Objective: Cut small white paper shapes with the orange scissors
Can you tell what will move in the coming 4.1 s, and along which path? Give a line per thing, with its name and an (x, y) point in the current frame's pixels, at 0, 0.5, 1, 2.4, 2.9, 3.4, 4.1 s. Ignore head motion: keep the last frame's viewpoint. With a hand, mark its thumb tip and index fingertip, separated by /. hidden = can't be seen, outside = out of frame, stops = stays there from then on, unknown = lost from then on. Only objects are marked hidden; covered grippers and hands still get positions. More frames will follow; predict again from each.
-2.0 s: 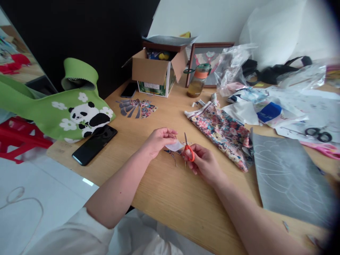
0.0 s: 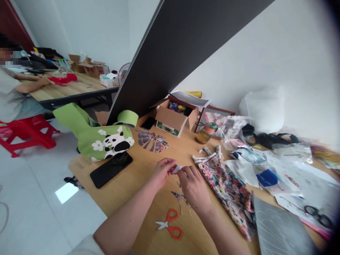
small white-backed floral cutout: (177, 169) (177, 144) (175, 143) hidden hidden (176, 142) (176, 142)
small white-backed floral cutout: (163, 145) (163, 145) (163, 145) hidden (177, 146) (187, 159) (187, 164)
left hand: (178, 162)/(175, 163) (176, 160)/(175, 167) (170, 154)/(172, 153) (162, 144)/(162, 139) (174, 151)/(177, 146) (186, 159)/(183, 164) (188, 162)/(183, 166)
right hand: (181, 176)/(178, 177) (177, 143)/(179, 145) (176, 141)/(177, 142) unknown

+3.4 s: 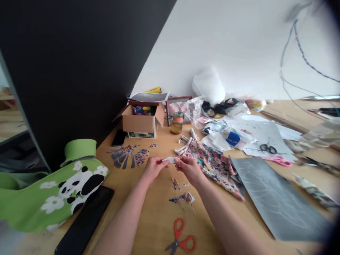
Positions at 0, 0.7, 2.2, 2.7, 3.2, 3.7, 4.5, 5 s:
small white-backed floral cutout: (169, 160) (172, 165) (172, 166) (169, 165) (165, 168) (166, 171) stops
left hand: (169, 160)/(168, 166) (172, 162)/(169, 167) (171, 160)/(167, 169) (169, 161)/(165, 166) (159, 165)/(163, 168) (159, 169)/(165, 174) (159, 179)/(165, 175) (159, 180)/(164, 175)
right hand: (175, 158)/(176, 162) (174, 163)/(176, 168) (174, 166)/(175, 171) (172, 166)/(170, 167) (176, 170)/(168, 171) (174, 172)/(167, 176) (176, 169)/(170, 169) (156, 155)/(155, 156)

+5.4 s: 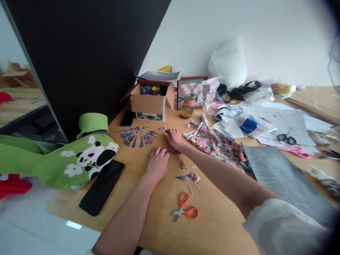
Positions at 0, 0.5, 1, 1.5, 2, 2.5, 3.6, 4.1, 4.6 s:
small white-backed floral cutout: (174, 152) (174, 152) (168, 152) (156, 133) (149, 127) stops
left hand: (165, 159)/(171, 154) (162, 157)/(168, 150) (166, 154)/(167, 150) (148, 143)/(145, 139) (147, 145)/(144, 140) (149, 147)/(147, 140) stops
right hand: (166, 133)/(166, 132) (177, 147)/(180, 148) (171, 154)/(171, 153) (156, 133)/(158, 134) (146, 126)/(146, 126) (145, 124)/(146, 123) (150, 124)/(151, 122) (169, 130)/(162, 130) (160, 132)/(155, 132)

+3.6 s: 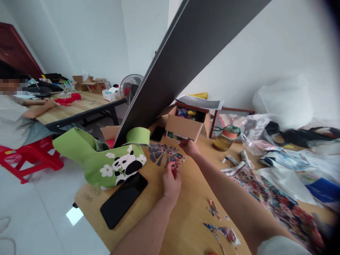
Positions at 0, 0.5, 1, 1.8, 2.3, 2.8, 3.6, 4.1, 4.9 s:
orange-handled scissors: (211, 253) (211, 253) (211, 253) (211, 253) (211, 253) (211, 253) outside (293, 249) (274, 235)
small white-backed floral cutout: hidden (190, 153) (185, 154) (182, 153) stops
pointed white-backed floral scrap: (224, 232) (224, 232) (224, 232) (224, 232) (224, 232) (224, 232) (224, 232) (234, 238) (226, 218)
left hand: (176, 170)/(175, 163) (176, 170)/(177, 164) (177, 170)/(178, 164) (177, 171)/(178, 164) (179, 169)/(178, 164) (179, 169)/(178, 164) (213, 209)/(212, 201) (232, 241)/(229, 238) (222, 218)/(224, 220)
right hand: (178, 146)/(179, 143) (198, 159)/(191, 156) (188, 157)/(181, 156) (193, 154)/(186, 151) (236, 209)/(230, 205) (237, 238)/(232, 239) outside/(217, 247) (286, 245)/(282, 233) (268, 234)/(266, 226)

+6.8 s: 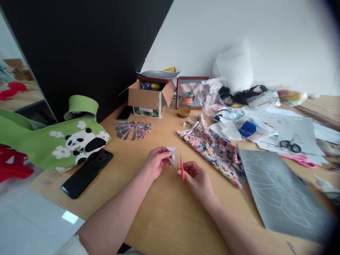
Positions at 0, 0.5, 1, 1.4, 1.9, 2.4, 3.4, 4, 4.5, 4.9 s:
right hand: (175, 170)/(181, 169) (173, 170)/(176, 176) (173, 171)/(176, 177) stops

